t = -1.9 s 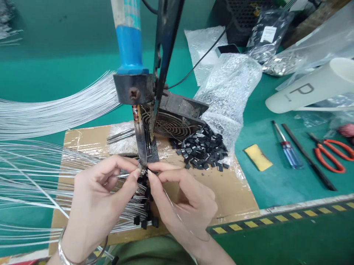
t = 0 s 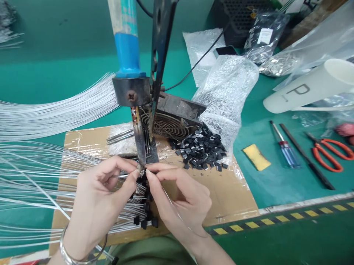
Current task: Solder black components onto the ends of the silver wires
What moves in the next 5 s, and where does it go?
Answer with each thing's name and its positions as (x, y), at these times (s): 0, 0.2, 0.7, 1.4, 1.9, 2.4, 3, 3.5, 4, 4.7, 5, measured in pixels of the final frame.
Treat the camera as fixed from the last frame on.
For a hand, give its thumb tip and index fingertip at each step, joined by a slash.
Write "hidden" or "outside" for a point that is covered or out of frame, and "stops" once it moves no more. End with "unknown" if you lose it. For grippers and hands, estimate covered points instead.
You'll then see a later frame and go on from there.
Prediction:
thin solder wire: (177, 213) (183, 190) (184, 196) (185, 203) (172, 205) (197, 187) (188, 183) (187, 184) (187, 184) (181, 220) (181, 216)
silver wire with black component: (52, 200) (50, 202) (60, 211) hidden hidden hidden hidden hidden hidden hidden hidden
silver wire pair: hidden hidden hidden hidden hidden hidden hidden (73, 113) (39, 106) (100, 197) (106, 199)
left hand: (139, 174)/(137, 177) (137, 174)/(137, 179) (82, 244)/(105, 234) (102, 205)/(107, 197) (101, 194)/(111, 192) (81, 123)/(76, 115) (69, 115)/(63, 106) (83, 110)/(77, 102) (39, 112)/(35, 115) (96, 196)/(94, 200) (101, 200)/(99, 205)
right hand: (151, 175)/(150, 185) (169, 169)/(168, 174) unknown

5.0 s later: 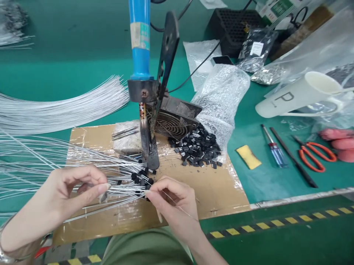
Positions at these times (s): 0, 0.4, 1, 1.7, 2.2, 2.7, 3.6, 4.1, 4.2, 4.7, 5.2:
thin solder wire: (178, 206) (180, 207) (182, 178) (176, 190) (179, 191) (179, 189) (178, 191) (177, 191) (177, 191) (180, 189) (180, 188)
silver wire pair: (110, 189) (116, 192) (120, 183) (123, 181) (125, 181) (123, 182) (123, 179) (122, 182) stops
left hand: (105, 190)/(103, 195) (135, 201)/(141, 191) (143, 176)/(139, 187) (140, 177)/(139, 187) (144, 178)/(141, 188) (141, 178)/(138, 188) (138, 175)/(134, 182) (138, 176)/(138, 183) stops
right hand: (144, 191)/(148, 202) (150, 192)/(152, 206) (188, 167)/(159, 174) (147, 178)/(143, 178) (148, 177)/(146, 182) (150, 176)/(146, 182) (149, 174)/(144, 176) (148, 175)/(144, 179) (148, 175)/(144, 180) (149, 177)/(148, 183) (151, 176)/(148, 180)

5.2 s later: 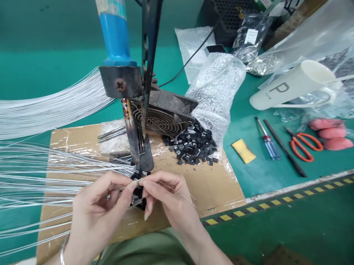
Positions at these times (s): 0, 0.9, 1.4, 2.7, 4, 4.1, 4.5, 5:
thin solder wire: (176, 193) (173, 195) (171, 197) (207, 195) (177, 194) (176, 194) (167, 187) (174, 211)
silver wire pair: (113, 192) (113, 192) (113, 191) (112, 189) (115, 188) (115, 188) (116, 186) (114, 182)
small black component: hidden hidden hidden (180, 162) (139, 181) (139, 181) (139, 176) (138, 171)
left hand: (131, 185)/(132, 190) (129, 185)/(128, 190) (130, 183)/(130, 190) (128, 184)/(128, 186) (131, 183)/(134, 188) (131, 183)/(134, 189) (136, 179)/(135, 186) (135, 175)/(134, 180)
right hand: (144, 182)/(141, 186) (144, 181)/(139, 185) (144, 180)/(139, 187) (181, 166)/(176, 166) (140, 178)/(137, 178) (140, 178)/(137, 178) (165, 178)/(155, 163) (154, 184)/(156, 194)

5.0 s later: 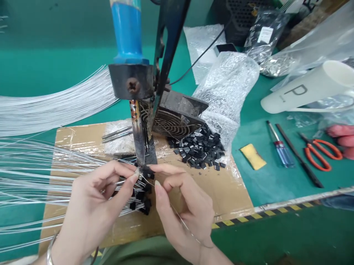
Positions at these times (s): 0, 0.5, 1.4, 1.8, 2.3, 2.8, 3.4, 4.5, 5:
thin solder wire: (180, 218) (181, 210) (184, 208) (184, 207) (182, 208) (181, 209) (180, 209) (180, 211) (179, 213)
silver wire pair: (117, 183) (116, 177) (116, 174) (115, 174) (116, 175) stops
left hand: (139, 177)/(138, 182) (138, 172)/(136, 179) (137, 169)/(137, 175) (137, 169)/(136, 176) (138, 170)/(137, 176) (136, 171)/(136, 175) (134, 171)/(135, 175) (134, 173)/(134, 178) (136, 172)/(136, 178)
right hand: (158, 187)/(161, 199) (153, 182)/(159, 195) (154, 181)/(162, 194) (154, 180)/(161, 193) (154, 179)/(160, 193) (153, 182)/(158, 194) stops

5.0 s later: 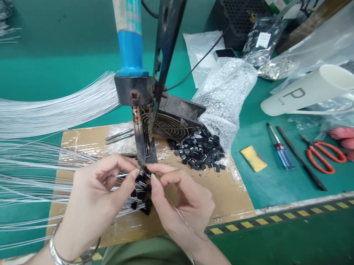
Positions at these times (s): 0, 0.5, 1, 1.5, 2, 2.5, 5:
thin solder wire: (178, 211) (176, 215) (177, 215) (176, 214) (176, 214) (195, 197) (185, 219)
left hand: (138, 172)/(138, 178) (137, 173)/(139, 178) (138, 172)/(138, 177) (138, 174)/(138, 180) (136, 174)/(138, 179) (131, 177)/(132, 181) (94, 195)/(96, 202)
right hand: (152, 181)/(156, 193) (152, 182)/(153, 191) (151, 181)/(152, 190) (152, 180)/(152, 190) (150, 181)/(150, 189) (178, 170)/(176, 176) (144, 205)/(149, 216)

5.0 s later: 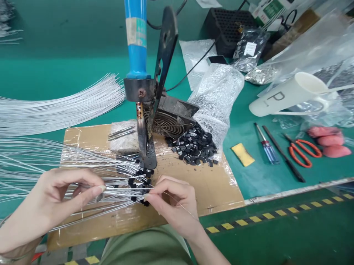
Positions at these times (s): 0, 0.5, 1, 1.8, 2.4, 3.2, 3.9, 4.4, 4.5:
thin solder wire: (181, 206) (184, 203) (182, 207) (181, 191) (178, 191) (180, 190) (183, 188) stops
silver wire pair: (106, 189) (108, 191) (115, 191) (121, 183) (122, 183) (126, 185) stops
right hand: (144, 195)/(149, 205) (145, 193)/(151, 200) (148, 195)/(152, 207) (159, 173)/(148, 177) (147, 180)/(143, 180) (148, 179)/(146, 182) (151, 179)/(147, 183) stops

